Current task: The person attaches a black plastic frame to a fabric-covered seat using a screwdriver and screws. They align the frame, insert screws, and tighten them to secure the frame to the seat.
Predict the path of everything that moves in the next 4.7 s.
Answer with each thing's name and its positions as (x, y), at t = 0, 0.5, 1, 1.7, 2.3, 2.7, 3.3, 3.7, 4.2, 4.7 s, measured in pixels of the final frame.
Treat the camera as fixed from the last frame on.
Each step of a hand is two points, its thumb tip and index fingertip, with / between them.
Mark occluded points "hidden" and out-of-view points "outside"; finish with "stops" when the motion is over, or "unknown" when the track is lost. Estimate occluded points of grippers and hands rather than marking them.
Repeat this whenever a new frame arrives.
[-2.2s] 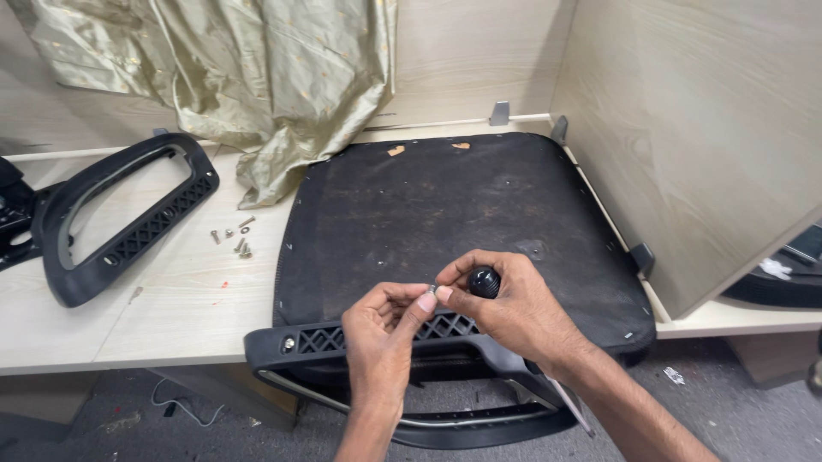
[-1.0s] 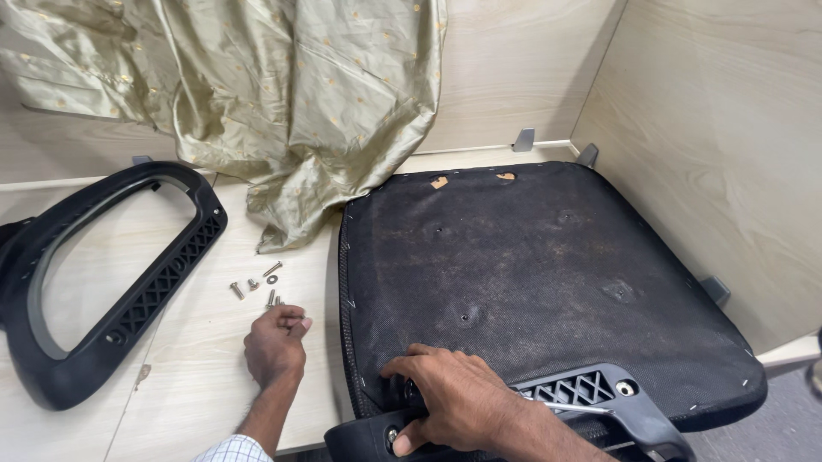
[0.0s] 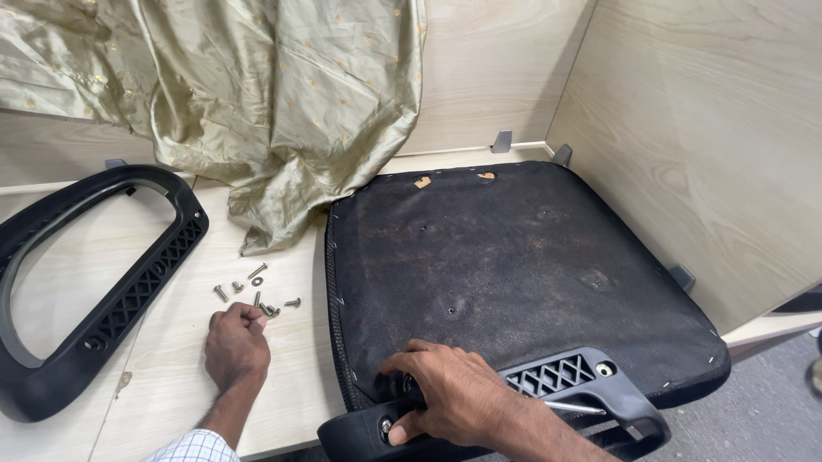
black-handled screwdriver: (488, 398) (497, 407) (510, 405) (735, 429) (751, 422) (738, 419) (737, 405) (754, 396) (739, 397) (733, 409)
black plastic armrest frame: (501, 411) (494, 411) (495, 418) (593, 450) (550, 440) (543, 433) (536, 431) (530, 430) (525, 432) (534, 435)
metal screw with washer: (263, 309) (255, 320) (255, 342) (675, 374) (701, 379) (679, 377) (672, 370) (688, 358) (679, 365) (672, 381)
left hand: (264, 323)/(261, 321) (263, 327)/(257, 322) (275, 327)/(270, 322) (625, 364)/(608, 363) (635, 410)/(589, 343) (637, 415)/(596, 351) (645, 425)/(589, 352) (603, 429)/(591, 351) (587, 426)/(590, 356) (593, 424)/(597, 357)
right hand: (396, 447)/(388, 377) (406, 446)/(394, 383) (407, 409)/(405, 361) (631, 369)/(621, 370) (659, 368)/(650, 368) (644, 368)/(640, 361) (641, 368)/(651, 358) (657, 357)/(672, 352) (647, 368)/(660, 359) (633, 378)/(652, 368)

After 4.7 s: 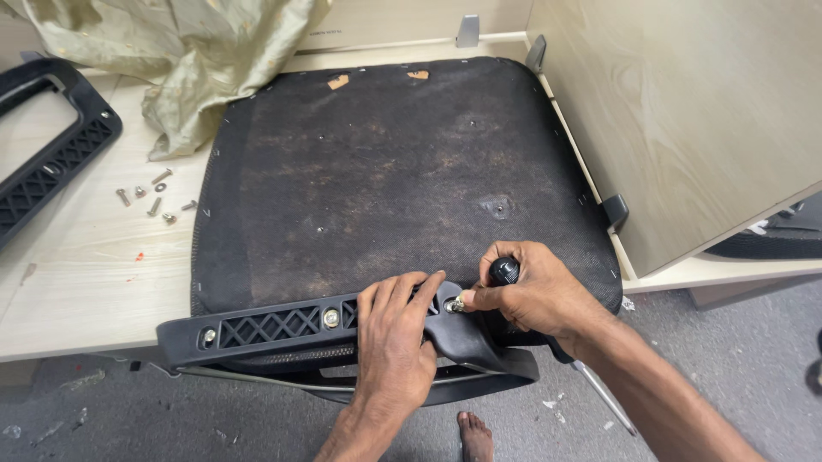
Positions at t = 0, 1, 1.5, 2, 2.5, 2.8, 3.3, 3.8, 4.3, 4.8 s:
black-handled screwdriver: (555, 344) (541, 342) (510, 276) (476, 237) (476, 246) (468, 252) (485, 228) (493, 239) (470, 227) (453, 245)
black plastic armrest frame: (352, 341) (355, 351) (348, 353) (348, 351) (348, 355) (348, 351) (364, 344) (376, 352) (357, 345) (351, 345)
left hand: (424, 340)/(440, 276) (432, 347)/(446, 278) (451, 311)/(447, 296) (444, 312)/(449, 298) (444, 314)/(444, 295) (442, 312)/(444, 296) (451, 304)/(445, 287) (457, 310)/(449, 289) (448, 304)/(449, 287) (449, 302)/(441, 291)
right hand: (463, 300)/(487, 292) (456, 301)/(478, 297) (484, 227)/(493, 185) (470, 204)/(494, 120) (462, 220)/(487, 144) (433, 238)/(453, 141) (472, 189)/(467, 100) (473, 188)/(459, 137) (450, 179)/(452, 134) (443, 189)/(418, 133)

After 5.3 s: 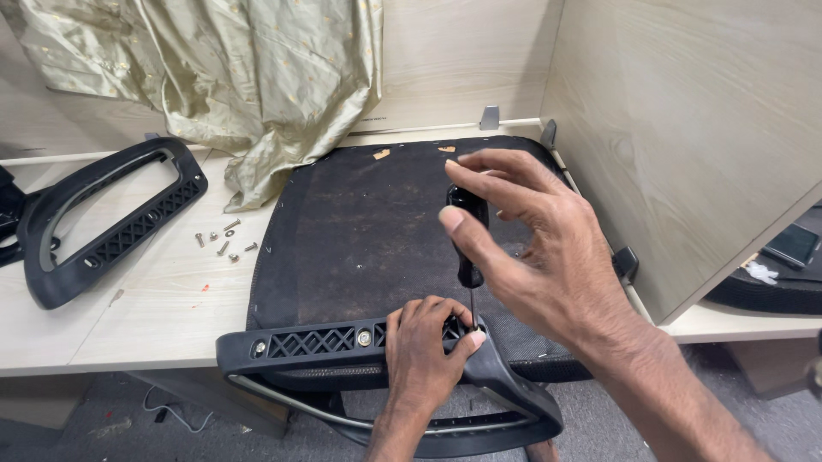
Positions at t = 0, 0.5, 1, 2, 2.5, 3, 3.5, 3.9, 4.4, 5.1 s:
black-handled screwdriver: (470, 259) (484, 265) (489, 271) (488, 269) (484, 266) stops
left hand: (486, 341)/(473, 324) (484, 345)/(473, 329) (484, 343)/(473, 327) (484, 342)/(473, 325) (487, 345)/(473, 311) (489, 343)/(472, 312) (506, 362)/(468, 304) stops
right hand: (451, 220)/(451, 179) (463, 227)/(472, 198) (469, 243)/(479, 211) (474, 233)/(475, 200) (467, 228)/(466, 201) (484, 225)/(466, 200) (478, 211)/(467, 194) (490, 211)/(479, 188) (486, 212)/(466, 180) (469, 224)/(472, 192)

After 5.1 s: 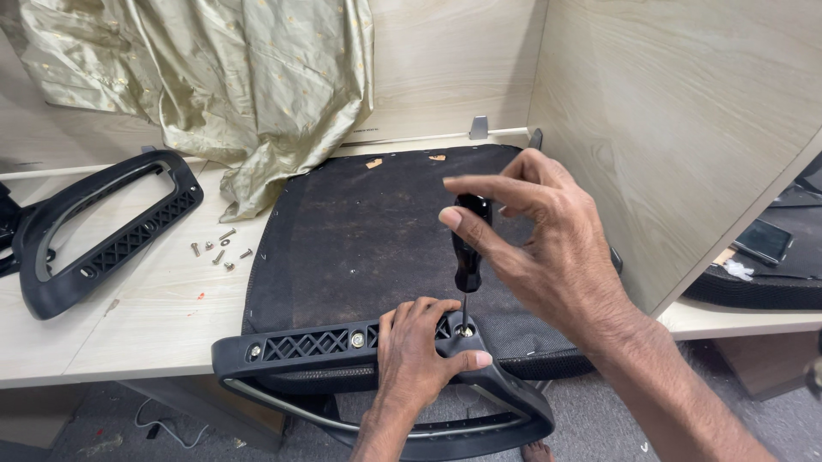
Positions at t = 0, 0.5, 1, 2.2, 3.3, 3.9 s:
right hand: (454, 227)/(457, 197) (456, 227)/(462, 194) (467, 222)/(473, 193) (470, 216)/(458, 191) (477, 208)/(462, 191) (477, 216)/(462, 198)

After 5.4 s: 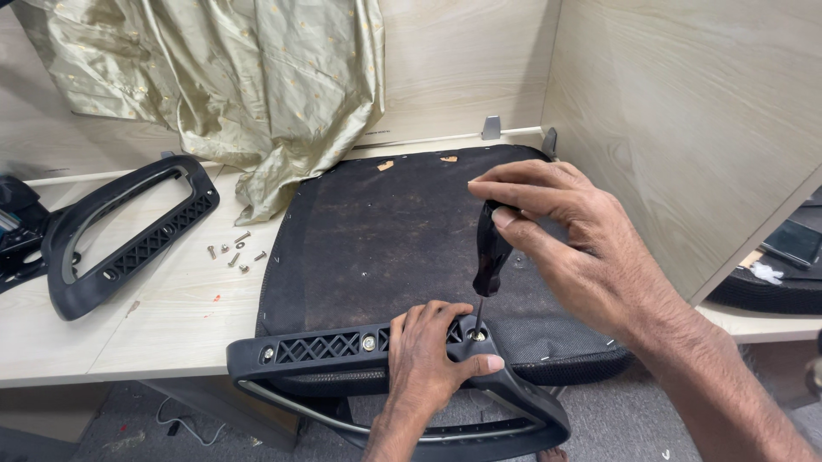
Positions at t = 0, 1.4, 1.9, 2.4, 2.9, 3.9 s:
right hand: (503, 216)/(477, 199) (475, 237)/(484, 210) (478, 235)/(484, 210) (478, 237)/(488, 210) (477, 233)/(488, 204) (472, 241)/(482, 212)

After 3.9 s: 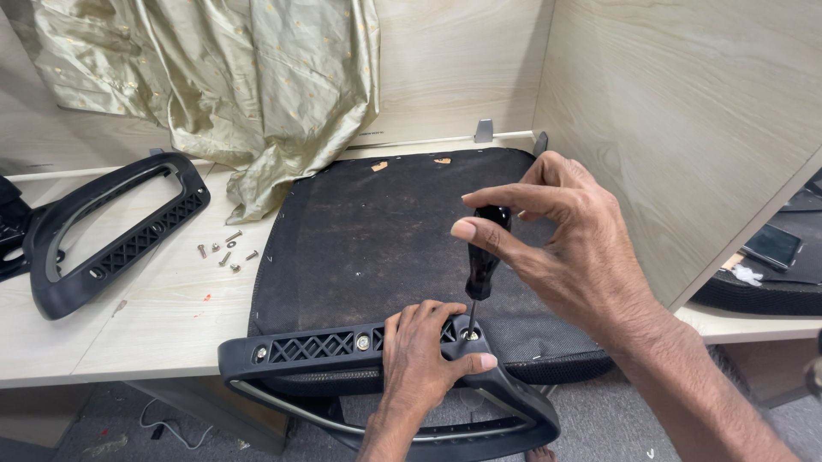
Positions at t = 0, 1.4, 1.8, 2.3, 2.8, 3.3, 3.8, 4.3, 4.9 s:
right hand: (468, 242)/(477, 214) (491, 218)/(472, 199) (468, 232)/(473, 205) (471, 230)/(477, 202) (478, 235)/(480, 209) (474, 227)/(487, 202) (483, 226)/(473, 201) (467, 229)/(496, 220) (479, 248)/(463, 201)

